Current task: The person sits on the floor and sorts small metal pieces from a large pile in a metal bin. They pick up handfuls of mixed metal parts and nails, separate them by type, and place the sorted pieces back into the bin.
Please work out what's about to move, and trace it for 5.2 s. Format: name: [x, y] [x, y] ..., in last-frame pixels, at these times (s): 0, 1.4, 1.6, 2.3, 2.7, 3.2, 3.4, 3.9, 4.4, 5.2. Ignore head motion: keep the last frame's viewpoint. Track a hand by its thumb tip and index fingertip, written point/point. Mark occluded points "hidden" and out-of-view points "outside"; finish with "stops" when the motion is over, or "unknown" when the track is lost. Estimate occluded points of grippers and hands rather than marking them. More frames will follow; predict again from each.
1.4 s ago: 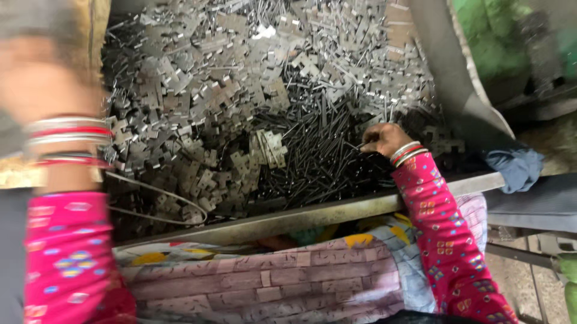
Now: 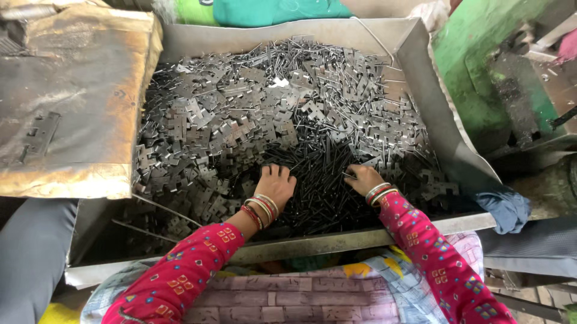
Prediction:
notched metal hinge plate: hidden [378, 168] [364, 179] hidden hidden hidden hidden hidden hidden hidden
notched metal hinge plate: hidden [263, 164] [295, 165] [163, 131] [54, 103] [79, 112] [89, 115] stops
left hand: [282, 191]/[285, 179] [286, 183]/[284, 180] [292, 170]/[289, 163] [253, 135]/[253, 128] [81, 102]/[74, 98] [255, 159]/[252, 152] [260, 170]/[262, 163] [270, 173]/[269, 162] [271, 168]/[271, 162] [282, 176]/[288, 166]
right hand: [345, 180]/[349, 170] [386, 146]/[380, 152] [364, 162]/[358, 159] [294, 207]/[296, 187] [286, 225]/[287, 207] [286, 222]/[288, 206] [287, 216]/[289, 201] [350, 167]/[357, 159] [378, 165]/[373, 147] [378, 151]/[379, 151]

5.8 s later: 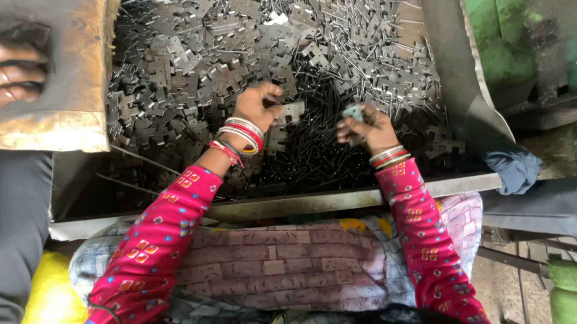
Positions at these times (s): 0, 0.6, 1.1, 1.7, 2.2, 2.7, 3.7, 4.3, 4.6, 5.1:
notched metal hinge plate: [354, 121] [339, 127] [304, 127] [154, 96] [15, 68] [15, 68] hidden hidden hidden hidden
notched metal hinge plate: [289, 113] [303, 142] [300, 127] [149, 97] [3, 68] [3, 68] hidden hidden hidden hidden
thin metal pin: [332, 131] [310, 140] hidden hidden hidden [28, 71] hidden hidden hidden hidden
notched metal hinge plate: hidden hidden hidden hidden hidden [363, 123] [368, 113] [359, 105] [337, 133] hidden
notched metal hinge plate: hidden hidden hidden hidden [268, 138] [282, 133] [282, 123] [283, 114] [284, 105] hidden
left hand: [280, 111]/[281, 99] [307, 134]/[309, 132] [296, 130]/[297, 120] outside [260, 111]/[257, 108] [271, 131]/[273, 118] [280, 127]/[278, 117] [284, 94]/[286, 96] [290, 97]/[287, 96] [210, 92]/[190, 81]
right hand: [350, 119]/[349, 110] [338, 123]/[335, 118] [310, 126]/[306, 113] [363, 132]/[364, 117] [363, 131]/[370, 116] [368, 121]/[368, 114] [369, 101]/[362, 101] [352, 106]/[345, 104] [336, 119]/[323, 118] [341, 123]/[353, 109]

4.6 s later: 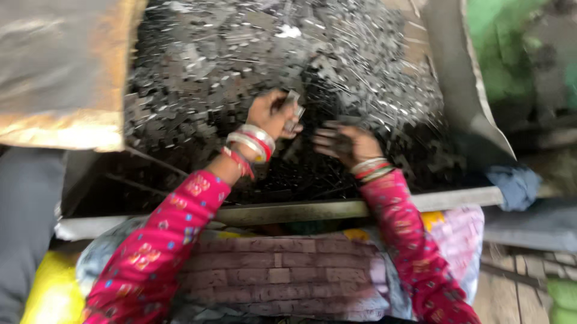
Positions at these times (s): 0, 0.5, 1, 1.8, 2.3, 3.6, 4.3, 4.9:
notched metal hinge plate: hidden hidden [405, 132] [376, 127] [347, 138] [358, 129] hidden hidden
notched metal hinge plate: hidden hidden hidden [269, 135] [286, 104] [292, 116] [281, 94] hidden
left hand: [296, 104]/[294, 103] [217, 97]/[199, 85] [145, 41]/[128, 38] [285, 156]/[288, 144] [280, 109]/[280, 104] [284, 113]/[289, 114] [267, 109]/[270, 95] [33, 39]/[16, 28]
right hand: [340, 128]/[327, 126] [344, 131]/[356, 118] [385, 151]/[395, 143] [389, 123]/[380, 119] [314, 154]/[317, 144] [362, 116]/[358, 117] [316, 147]/[329, 130] [328, 158]/[333, 146]

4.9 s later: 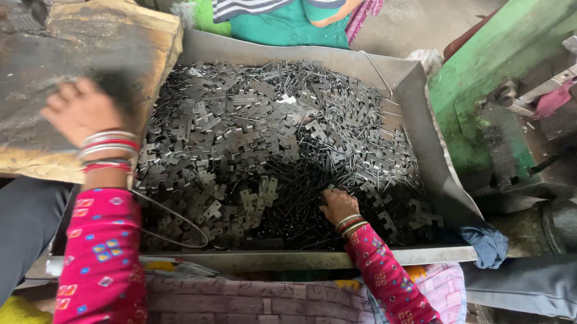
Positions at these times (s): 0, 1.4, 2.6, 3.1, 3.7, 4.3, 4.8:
notched metal hinge plate: hidden hidden [299, 203] [279, 158] [278, 149] [306, 191] hidden
notched metal hinge plate: hidden hidden hidden hidden [360, 178] [310, 193] hidden
left hand: [88, 98]/[77, 90] [281, 192]/[282, 184] [294, 203]/[297, 190] [282, 152]/[284, 151] [280, 142]/[283, 141] [305, 198]/[300, 188] [70, 87]/[68, 83]
right hand: [321, 210]/[326, 198] [403, 166]/[395, 168] [318, 208]/[318, 197] [319, 202]/[321, 193] [358, 166]/[353, 168] [320, 177]/[292, 182] [319, 191]/[312, 190]

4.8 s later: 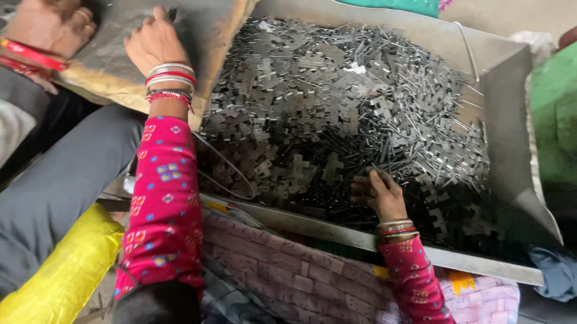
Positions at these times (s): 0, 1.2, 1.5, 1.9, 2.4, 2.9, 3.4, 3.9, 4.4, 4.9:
notched metal hinge plate: hidden hidden [434, 174] [456, 162] [408, 160] [438, 164] [364, 166] hidden hidden hidden
notched metal hinge plate: hidden hidden hidden [345, 173] [346, 173] [359, 139] [359, 166] hidden hidden hidden
left hand: [162, 23]/[161, 19] [339, 165]/[342, 163] [340, 164]/[340, 164] [338, 176]/[341, 166] [350, 163]/[348, 151] [364, 126]/[363, 121] [366, 172]/[361, 160] [283, 81]/[291, 68] [181, 54]/[168, 51] [338, 158]/[338, 152]
right hand: [377, 175]/[369, 171] [427, 188]/[443, 187] [425, 181]/[436, 177] [491, 162]/[469, 159] [398, 165]/[404, 158] [434, 154]/[431, 156] [377, 152]/[351, 157] [434, 176]/[441, 158] [427, 174]/[433, 149] [436, 168]/[438, 155]

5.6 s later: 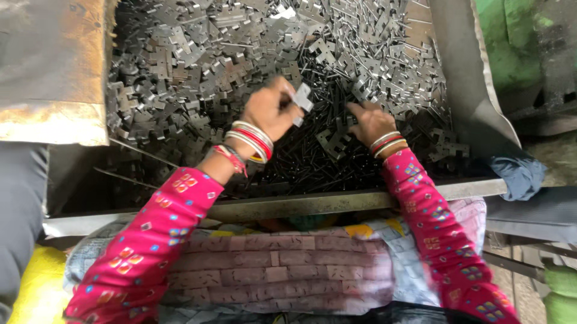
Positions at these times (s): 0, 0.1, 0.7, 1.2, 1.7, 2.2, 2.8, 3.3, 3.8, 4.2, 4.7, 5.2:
notched metal hinge plate: [302, 101] [291, 94] hidden hidden hidden hidden hidden hidden hidden hidden hidden hidden
notched metal hinge plate: hidden hidden [415, 68] [376, 103] [347, 129] hidden hidden hidden hidden hidden hidden hidden
notched metal hinge plate: hidden hidden hidden [275, 93] [295, 99] hidden hidden hidden hidden hidden hidden hidden
notched metal hinge plate: hidden hidden hidden hidden hidden hidden hidden hidden hidden [280, 131] [272, 71] [283, 121]
left hand: [298, 104]/[292, 99] [283, 92]/[283, 85] [290, 139]/[292, 132] [273, 99]/[269, 92] [293, 104]/[293, 99] [197, 55]/[194, 53] [217, 77]/[206, 77] [266, 151]/[265, 151] [263, 146]/[260, 146] [277, 131]/[270, 125] [237, 26]/[271, 51] [279, 125]/[281, 119]
right hand: [350, 129]/[349, 108] [347, 133]/[339, 111] [420, 90]/[417, 77] [293, 154]/[288, 150] [346, 111]/[338, 106] [327, 127]/[328, 113] [352, 121]/[355, 116] [317, 154]/[335, 141] [326, 151]/[337, 134] [325, 152]/[340, 137] [341, 120]/[344, 113] [347, 116]/[349, 112]

